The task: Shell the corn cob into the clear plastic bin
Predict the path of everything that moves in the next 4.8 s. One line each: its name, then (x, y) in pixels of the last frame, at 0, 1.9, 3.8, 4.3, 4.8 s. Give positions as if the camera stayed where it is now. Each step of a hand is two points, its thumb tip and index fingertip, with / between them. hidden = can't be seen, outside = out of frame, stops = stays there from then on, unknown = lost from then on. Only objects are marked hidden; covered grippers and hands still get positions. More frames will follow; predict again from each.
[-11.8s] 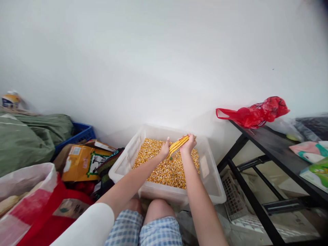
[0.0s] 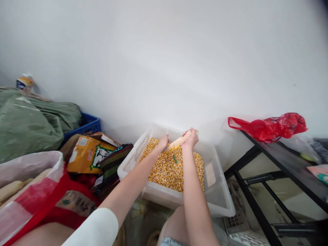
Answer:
corn cob: (179, 141) (179, 139) (165, 147) (174, 153) (174, 160)
left hand: (167, 134)/(170, 143) (165, 130)/(171, 138) (152, 129)/(162, 132) (158, 128)/(166, 134) unknown
right hand: (192, 129)/(191, 132) (191, 130)/(190, 132) (167, 164)/(169, 161) (173, 164)/(174, 163) (171, 169)/(174, 170)

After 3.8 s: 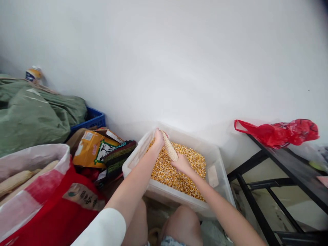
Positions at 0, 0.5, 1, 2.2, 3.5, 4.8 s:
corn cob: (170, 146) (179, 153) (179, 159) (188, 157) (194, 151) hidden
right hand: (172, 163)/(173, 161) (178, 164)/(179, 163) (176, 169)/(178, 170) (189, 165)/(186, 167) (196, 154)/(190, 158) (94, 142)/(94, 126)

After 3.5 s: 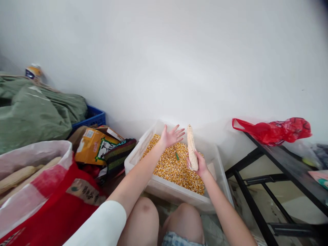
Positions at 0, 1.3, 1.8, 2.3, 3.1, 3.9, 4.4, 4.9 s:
right hand: (195, 151)/(189, 155) (96, 138)/(95, 122) (175, 132)/(175, 124) (184, 133)/(184, 126) (198, 146)/(199, 134) (212, 150)/(205, 135) (214, 152)/(207, 137) (214, 153)/(207, 138)

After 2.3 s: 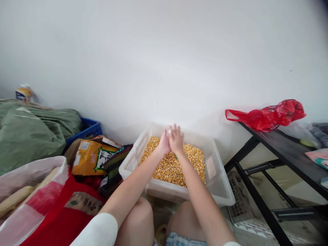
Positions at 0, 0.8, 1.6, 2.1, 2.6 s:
right hand: (176, 132)/(176, 126) (186, 145)/(187, 132) (199, 148)/(192, 133) (201, 149)/(194, 134) (201, 150)/(194, 135)

